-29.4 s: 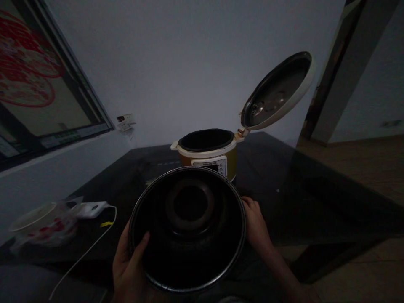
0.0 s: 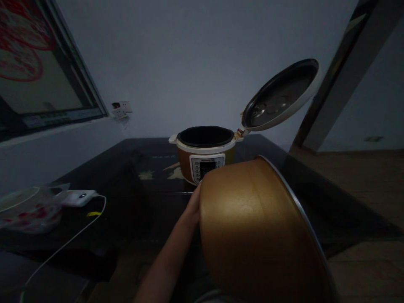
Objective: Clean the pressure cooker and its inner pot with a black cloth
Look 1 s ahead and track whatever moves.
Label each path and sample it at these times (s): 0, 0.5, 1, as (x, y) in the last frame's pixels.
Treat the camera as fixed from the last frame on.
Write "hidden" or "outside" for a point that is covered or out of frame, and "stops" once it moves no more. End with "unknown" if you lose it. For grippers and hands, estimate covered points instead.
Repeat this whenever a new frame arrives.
gold inner pot with black interior: (270, 210) (290, 203) (298, 193)
black cloth with white backing: hidden (207, 212) (245, 226)

